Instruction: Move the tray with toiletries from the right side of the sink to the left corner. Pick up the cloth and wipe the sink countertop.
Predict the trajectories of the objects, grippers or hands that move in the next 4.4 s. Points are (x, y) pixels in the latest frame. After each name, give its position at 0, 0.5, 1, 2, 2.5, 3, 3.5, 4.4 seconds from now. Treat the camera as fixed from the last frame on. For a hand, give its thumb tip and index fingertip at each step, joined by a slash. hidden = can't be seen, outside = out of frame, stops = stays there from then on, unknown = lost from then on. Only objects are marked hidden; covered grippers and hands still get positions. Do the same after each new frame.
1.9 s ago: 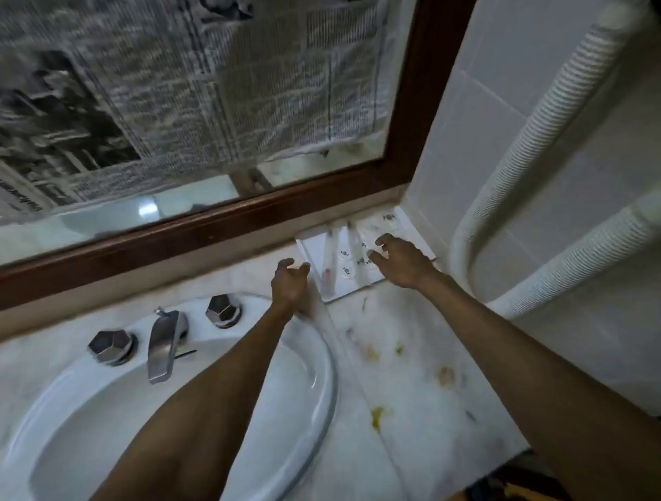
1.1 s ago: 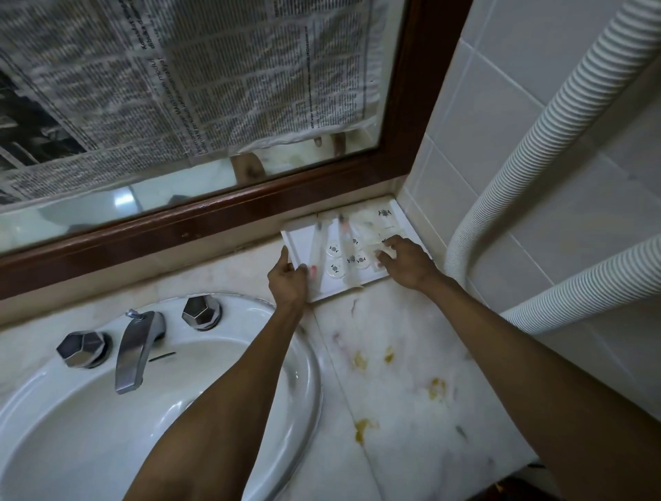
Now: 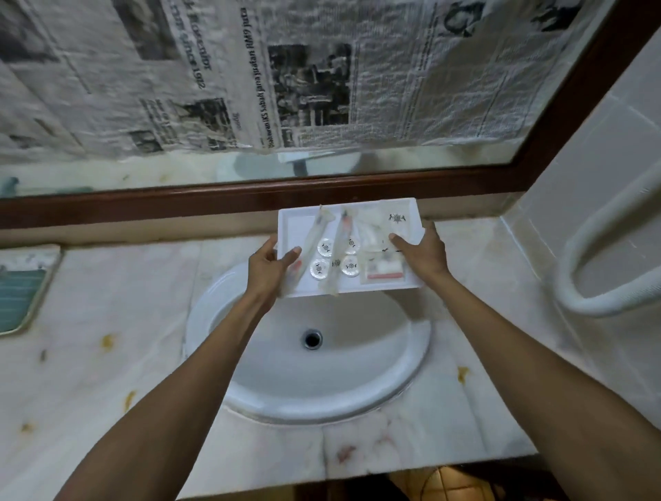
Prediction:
white tray with toiletries: (351, 248) (167, 293) outside outside outside outside outside outside
left hand: (300, 248)/(293, 234) (96, 325)/(67, 297) outside outside outside outside outside outside
right hand: (391, 235)/(412, 229) (207, 275)/(235, 250) (16, 327)/(42, 298) outside outside outside outside (21, 291)/(45, 280)

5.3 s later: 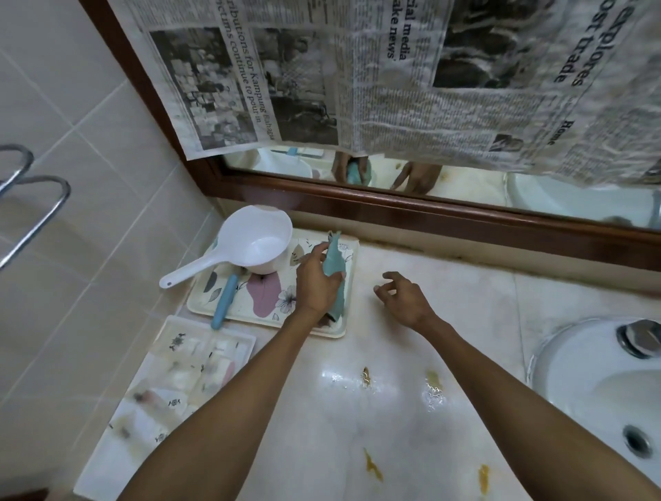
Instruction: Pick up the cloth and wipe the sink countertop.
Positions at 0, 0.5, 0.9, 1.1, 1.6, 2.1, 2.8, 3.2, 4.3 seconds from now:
teal cleaning cloth: (334, 274) (419, 290) (414, 292) (423, 297) (442, 298) (482, 301) (476, 343) (482, 373) (420, 359)
left hand: (341, 274)/(328, 245) (424, 284)/(403, 257) (459, 306)/(441, 277) (457, 314)/(455, 290) (474, 316)/(476, 293) (520, 319)/(517, 293) (510, 365)/(516, 341) (523, 401)/(522, 369) (451, 383)/(455, 356)
right hand: (375, 288)/(381, 278) (474, 304)/(476, 289) (508, 308)/(507, 294) (512, 304)/(511, 291) (545, 319)/(546, 307) (563, 319)/(556, 308) (561, 322)/(553, 311) (562, 327)/(552, 315) (529, 374)/(523, 364)

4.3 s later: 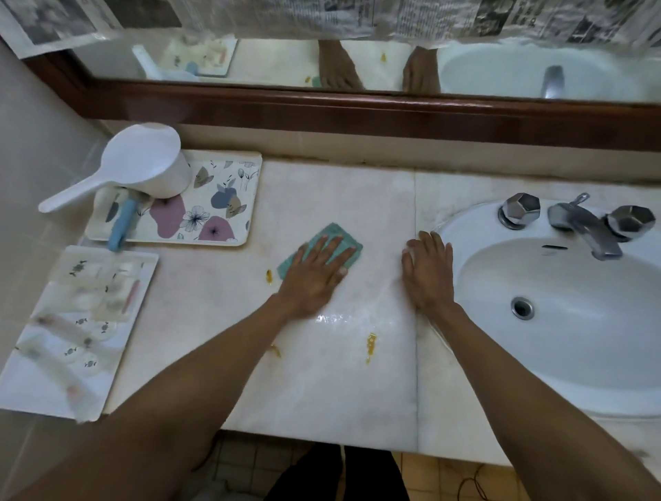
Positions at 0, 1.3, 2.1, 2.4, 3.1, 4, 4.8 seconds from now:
teal cleaning cloth: (321, 256) (241, 274) (213, 374) (199, 341) (285, 390) (300, 347) (362, 374)
left hand: (341, 268)/(348, 246) (261, 276)/(263, 251) (231, 394)/(245, 363) (226, 336)/(217, 310) (311, 403)/(309, 367) (325, 344)/(313, 315) (395, 372)/(374, 341)
right hand: (411, 251)/(410, 246) (330, 265)/(332, 254) (296, 299)/(302, 279) (291, 309)/(298, 284) (364, 319)/(363, 296) (466, 327)/(463, 307) (478, 336)/(470, 324)

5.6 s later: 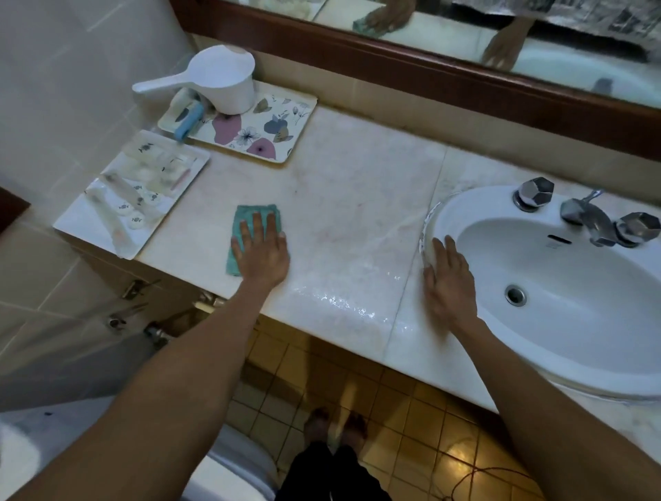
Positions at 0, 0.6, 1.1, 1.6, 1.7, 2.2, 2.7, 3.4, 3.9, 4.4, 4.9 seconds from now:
teal cleaning cloth: (254, 239) (335, 258) (431, 332) (572, 434) (612, 447) outside outside outside outside outside outside
left hand: (279, 235)/(268, 215) (348, 278)/(360, 258) (463, 342)/(450, 309) (622, 445)/(589, 403) (660, 461)/(629, 415) outside outside outside outside outside outside
right hand: (430, 265)/(438, 243) (460, 297)/(465, 276) (554, 360)/(548, 357) outside outside outside outside outside outside outside outside

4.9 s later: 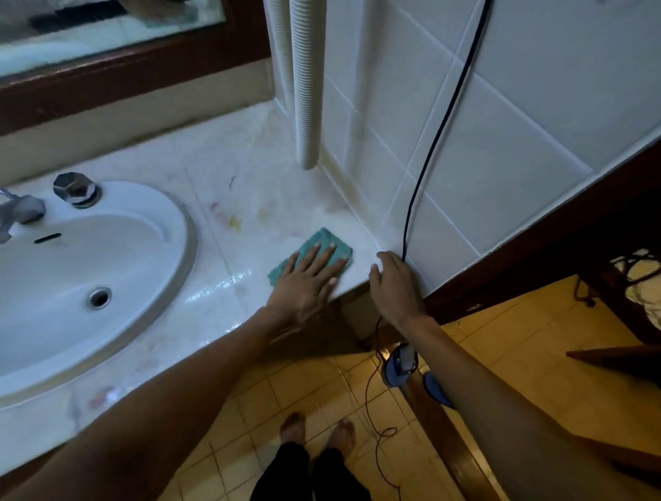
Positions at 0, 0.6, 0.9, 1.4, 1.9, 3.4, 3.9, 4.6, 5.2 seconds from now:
teal cleaning cloth: (311, 260) (233, 213) (250, 227) (274, 209) (245, 219) (211, 137) (242, 118) (256, 118) (237, 221)
left hand: (333, 279)/(340, 255) (254, 206)/(237, 194) (266, 245)/(276, 224) (292, 226)/(302, 206) (266, 232)/(270, 209) (231, 140)/(226, 124) (260, 121)/(257, 106) (274, 126)/(277, 111) (257, 236)/(262, 212)
right hand: (375, 265)/(378, 254) (325, 228)/(329, 216) (324, 222)/(331, 208) (333, 221)/(337, 211) (317, 219)/(323, 206) (264, 156)/(275, 142) (272, 158)/(283, 143) (283, 166)/(294, 152) (291, 221)/(302, 207)

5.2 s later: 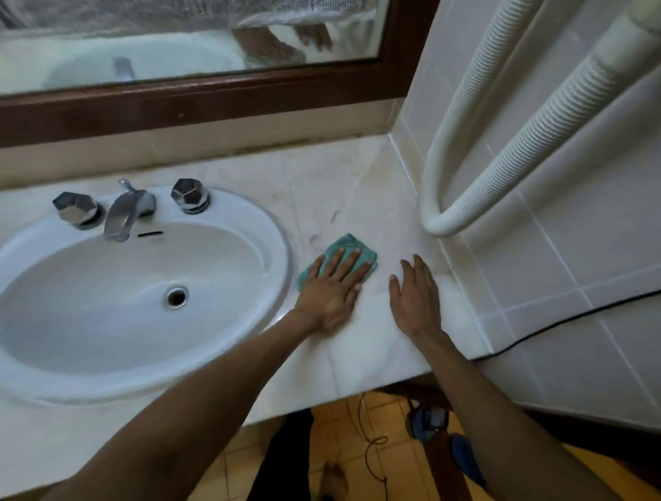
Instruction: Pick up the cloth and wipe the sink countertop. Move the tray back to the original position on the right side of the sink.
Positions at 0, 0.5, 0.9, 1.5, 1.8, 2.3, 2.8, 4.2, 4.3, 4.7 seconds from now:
teal cleaning cloth: (339, 263) (238, 387) (88, 451) outside outside outside outside outside stops
left hand: (357, 285)/(365, 260) (262, 413)/(271, 375) (113, 467)/(122, 423) outside outside outside outside outside outside outside
right hand: (395, 278)/(406, 262) (307, 335)/(307, 323) (138, 380)/(162, 362) outside/(31, 363) outside outside outside outside outside outside

